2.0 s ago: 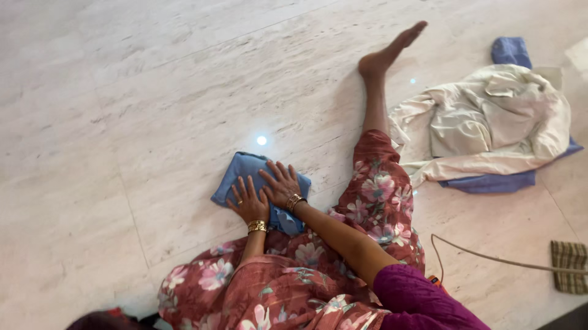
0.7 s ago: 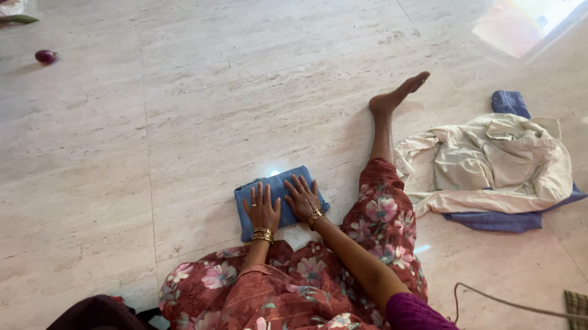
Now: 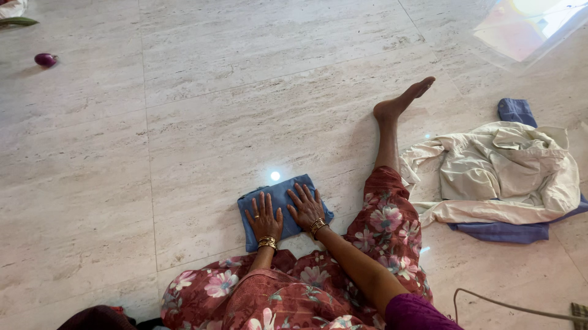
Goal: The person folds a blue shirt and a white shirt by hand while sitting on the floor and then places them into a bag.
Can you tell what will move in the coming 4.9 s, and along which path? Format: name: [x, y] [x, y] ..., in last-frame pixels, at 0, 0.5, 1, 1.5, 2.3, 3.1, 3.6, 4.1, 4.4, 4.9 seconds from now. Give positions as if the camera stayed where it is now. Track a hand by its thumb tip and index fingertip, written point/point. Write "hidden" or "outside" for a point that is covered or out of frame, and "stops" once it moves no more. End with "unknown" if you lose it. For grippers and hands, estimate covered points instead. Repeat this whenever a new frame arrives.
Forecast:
folded light blue shirt: [284, 212] [282, 214] [283, 216] [294, 231] [170, 294] outside outside hidden hidden hidden
white long-sleeved shirt: [499, 172] [499, 172] [499, 172] [499, 172] [499, 172] [499, 172] [499, 172] [499, 172] [459, 185] [475, 175]
left hand: [279, 208]/[268, 193] [279, 205]/[273, 191] [278, 206]/[267, 193] [284, 222]/[264, 217] [165, 301]/[163, 289] outside outside [162, 299]/[141, 298] [243, 229]/[242, 220] [362, 194]/[362, 199]
right hand: [288, 207]/[289, 189] [280, 204]/[280, 189] [280, 206]/[281, 191] [313, 225]/[312, 222] [189, 265]/[190, 245] outside outside [408, 197]/[418, 191] [422, 198]/[453, 194] [385, 226]/[376, 220]

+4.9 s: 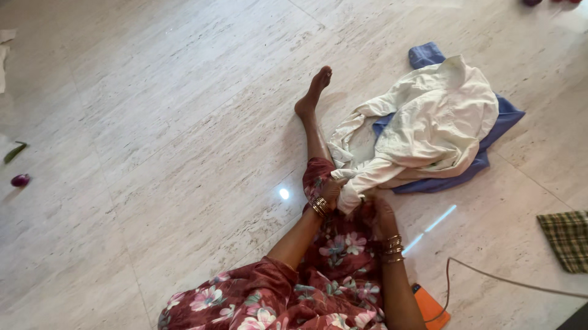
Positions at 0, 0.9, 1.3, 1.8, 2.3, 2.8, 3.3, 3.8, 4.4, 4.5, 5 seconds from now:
white long-sleeved shirt: [427, 128] [203, 266] [246, 264] [204, 251] [185, 237] [253, 226] [249, 222] [236, 240] [212, 247] [202, 252] [213, 281]
left hand: [341, 177]/[345, 182] outside outside outside outside [217, 283]/[204, 275] [259, 278]/[259, 272] [211, 253]/[198, 240] [119, 302]/[117, 293] [177, 287]/[165, 268] [173, 257]/[167, 247]
right hand: [367, 200]/[359, 197] [298, 158]/[282, 150] [286, 253]/[278, 229] [271, 134]/[268, 121] [277, 126]/[277, 117] [286, 257]/[279, 254] [286, 227]/[281, 212] [241, 214]/[237, 213] [264, 183]/[262, 175] [233, 215]/[226, 211] [185, 262]/[173, 227]

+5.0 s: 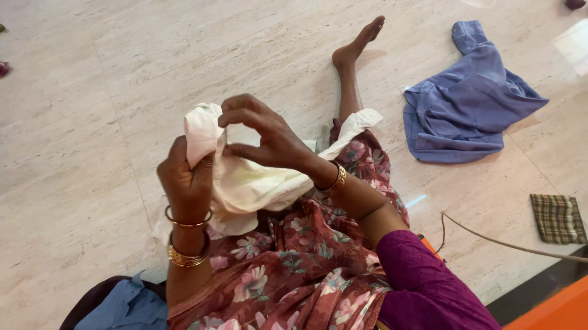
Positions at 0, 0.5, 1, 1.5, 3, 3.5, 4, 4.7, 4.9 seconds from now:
white long-sleeved shirt: [253, 179] [207, 149] [199, 119] [227, 126] [247, 160] [257, 159] [246, 161] stops
left hand: [210, 149]/[201, 138] [118, 107]/[102, 108] [83, 85]/[65, 81] [121, 75]/[103, 63] [169, 223]/[172, 219] [283, 216]/[280, 212] [209, 223]/[219, 218] [248, 205]/[239, 207] [222, 216]/[223, 215]
right hand: [224, 156]/[216, 114] [223, 80]/[214, 63] [286, 20]/[291, 21] [268, 53]/[268, 50] [339, 140]/[333, 138] [298, 217]/[295, 213] [304, 169]/[301, 166] [275, 202]/[268, 203] [285, 197]/[281, 198]

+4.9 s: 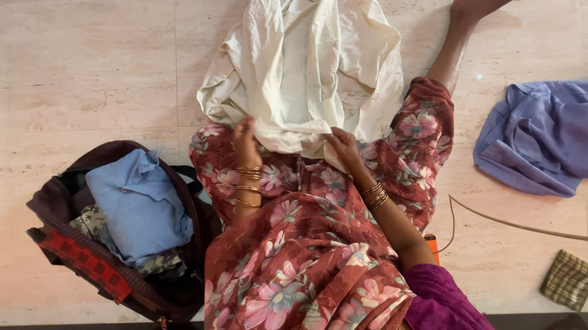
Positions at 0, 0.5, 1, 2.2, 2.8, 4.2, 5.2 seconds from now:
white long-sleeved shirt: [301, 73] [308, 73] [299, 78] [313, 85] [313, 89] [322, 64] [316, 68]
left hand: [252, 123]/[253, 122] [296, 133]/[299, 123] [299, 142]/[287, 115] [313, 159]/[309, 150] [319, 157]/[309, 142] [322, 130]/[316, 123] [320, 137]/[320, 136]
right hand: [326, 135]/[321, 133] [320, 146]/[319, 138] [346, 131]/[349, 112] [329, 154]/[335, 134] [335, 151]/[333, 141] [343, 131]/[345, 111] [346, 132]/[340, 131]

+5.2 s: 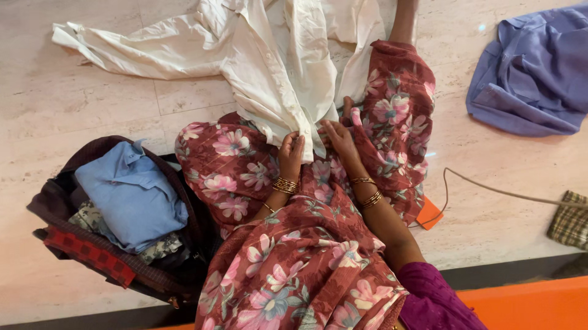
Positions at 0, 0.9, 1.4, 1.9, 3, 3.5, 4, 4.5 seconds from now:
white long-sleeved shirt: [285, 60] [289, 73] [289, 73] [289, 66] [286, 78] [288, 79] [293, 77] [294, 79]
left hand: [301, 139]/[302, 135] [304, 144]/[306, 142] [299, 129]/[301, 128] [292, 99]/[292, 96] [305, 157]/[304, 152] [314, 136]/[306, 128] [309, 137]/[308, 137] [314, 136]/[311, 137]
right hand: [329, 125]/[323, 123] [323, 141]/[319, 140] [330, 128]/[327, 123] [337, 111]/[334, 106] [338, 141]/[332, 135] [338, 143]/[333, 133] [323, 123]/[334, 126] [333, 130]/[330, 131]

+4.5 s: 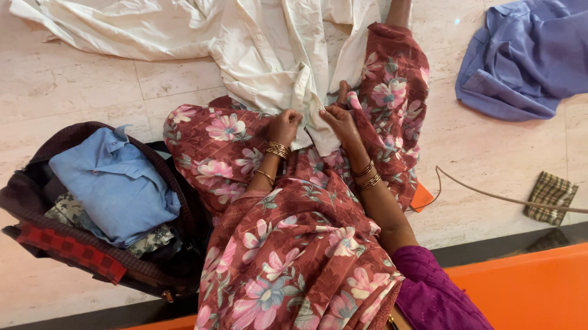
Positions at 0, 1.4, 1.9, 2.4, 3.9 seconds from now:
left hand: [300, 118]/[297, 119] [298, 122]/[298, 123] [296, 122]/[297, 126] [296, 123]/[297, 125] [309, 135]/[305, 133]
right hand: [321, 112]/[317, 113] [306, 125]/[306, 124] [303, 127]/[307, 122] [304, 127]/[303, 123] [309, 105]/[317, 101]

